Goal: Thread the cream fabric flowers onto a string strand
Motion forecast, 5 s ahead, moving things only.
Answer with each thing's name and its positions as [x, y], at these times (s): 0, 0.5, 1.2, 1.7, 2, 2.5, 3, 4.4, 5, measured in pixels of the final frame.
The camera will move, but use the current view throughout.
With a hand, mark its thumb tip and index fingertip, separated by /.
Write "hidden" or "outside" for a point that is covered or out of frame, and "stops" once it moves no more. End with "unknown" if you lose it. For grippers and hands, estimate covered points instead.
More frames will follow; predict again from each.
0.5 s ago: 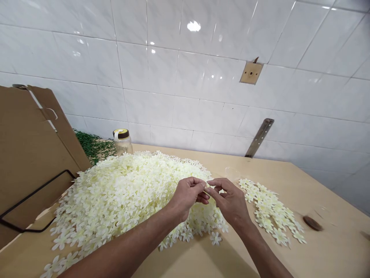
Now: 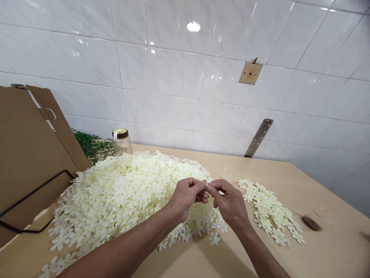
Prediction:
right hand: [208, 186]/[208, 190] [209, 186]/[208, 190] [208, 187]/[208, 190] [209, 186]/[204, 188] [208, 187]/[207, 191] [210, 184]/[206, 187] [211, 186]/[212, 195] stops

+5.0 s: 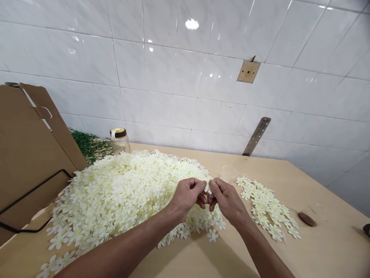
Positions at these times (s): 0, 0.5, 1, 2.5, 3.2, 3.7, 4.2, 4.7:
left hand: [209, 182]/[206, 192] [203, 179]/[202, 187] [208, 180]/[207, 186] [201, 177]/[199, 180] [208, 181]/[208, 187] stops
right hand: [211, 183]/[212, 195] [211, 185]/[211, 181] [210, 186]/[208, 186] [213, 181]/[212, 179] [210, 184]/[208, 186] stops

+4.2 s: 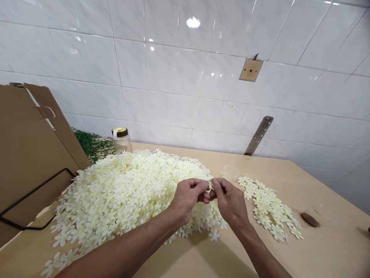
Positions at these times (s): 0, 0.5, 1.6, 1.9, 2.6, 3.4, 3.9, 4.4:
thin clear string: hidden [207, 181] [207, 182] [207, 183] [206, 181] [201, 176] stops
left hand: [211, 183]/[210, 188] [210, 181]/[209, 189] [206, 186]/[205, 189] [206, 182]/[205, 186] [208, 179]/[205, 185] [203, 175]/[199, 173] stops
right hand: [213, 181]/[210, 187] [211, 182]/[210, 187] [208, 187]/[210, 191] [210, 184]/[213, 192] [212, 182]/[214, 195] [208, 192]/[209, 196] [209, 187]/[208, 196] [210, 186]/[210, 195]

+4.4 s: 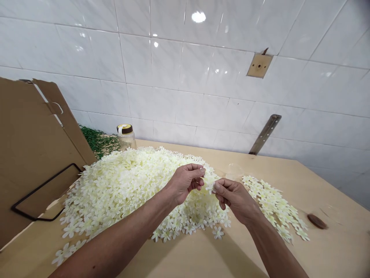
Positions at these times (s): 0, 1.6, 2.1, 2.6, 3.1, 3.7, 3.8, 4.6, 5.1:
cream fabric flower: [213, 188] [214, 181] [214, 182] [215, 184] [214, 185] [216, 186] [217, 185] [211, 182] [215, 183]
thin clear string: [205, 173] [212, 178] [211, 178] [211, 178] [206, 175] [200, 172] [200, 172] [207, 175] [203, 169]
left hand: [206, 172]/[203, 170] [214, 178]/[208, 179] [216, 179]/[211, 181] [213, 174]/[210, 180] [217, 178]/[214, 183] [201, 166]/[200, 171] [201, 166]/[200, 171] [209, 174]/[206, 178] [204, 168]/[200, 172]
right hand: [215, 184]/[215, 193] [219, 179]/[213, 177] [216, 182]/[216, 189] [217, 182]/[221, 192] [216, 182]/[220, 193] [219, 181]/[220, 191] [221, 179]/[222, 191] [214, 183]/[215, 196] [218, 179]/[219, 192]

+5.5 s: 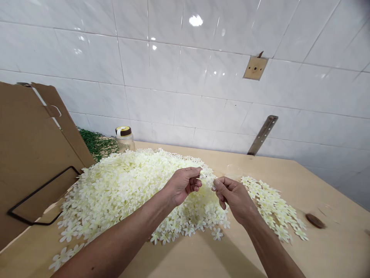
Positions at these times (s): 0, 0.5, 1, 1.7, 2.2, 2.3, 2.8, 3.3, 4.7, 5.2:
thin clear string: [202, 171] hidden hidden [198, 172] [195, 174] [195, 174] [200, 175] [196, 179] [189, 169] [181, 161]
left hand: [202, 170]/[199, 173] [208, 176]/[206, 181] [209, 176]/[208, 182] [201, 167]/[199, 170] [199, 166]/[197, 169] [198, 166]/[197, 169] [203, 168]/[201, 173] [202, 169]/[200, 174] [194, 162]/[191, 167] [185, 152]/[183, 158]
right hand: [215, 182]/[215, 190] [214, 180]/[209, 181] [214, 181]/[211, 183] [214, 184]/[212, 181] [217, 182]/[216, 188] [218, 180]/[217, 188] [214, 182]/[211, 179] [210, 184]/[207, 191] [223, 198]/[224, 205] [212, 233]/[206, 233]

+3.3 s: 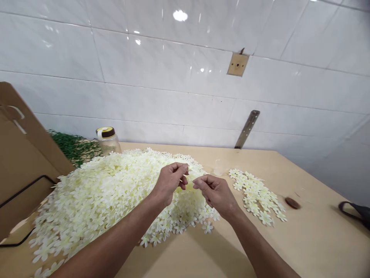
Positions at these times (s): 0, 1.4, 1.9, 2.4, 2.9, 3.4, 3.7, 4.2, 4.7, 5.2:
cream fabric flower: [208, 227] [208, 227] [208, 227] [200, 208] [193, 193] [187, 180] [187, 191] [192, 196] [196, 197] [187, 206]
thin clear string: [186, 177] [178, 167] [169, 160] [168, 160] [172, 163] [182, 177] [186, 186] [188, 194] [186, 197] [184, 200]
left hand: [191, 166]/[189, 172] [183, 160]/[180, 166] [173, 150]/[171, 157] [172, 149]/[170, 157] [175, 153]/[173, 160] [184, 176]/[184, 183] [186, 190]/[187, 194] [187, 203]/[189, 204] [197, 224]/[196, 231] [182, 206]/[183, 205]
right hand: [199, 181]/[196, 187] [211, 193]/[213, 200] [202, 228]/[198, 229] [198, 211]/[198, 219] [204, 215]/[204, 221] [193, 180]/[189, 179] [191, 189]/[186, 189] [195, 190]/[194, 196] [201, 190]/[200, 198] [191, 202]/[190, 210]

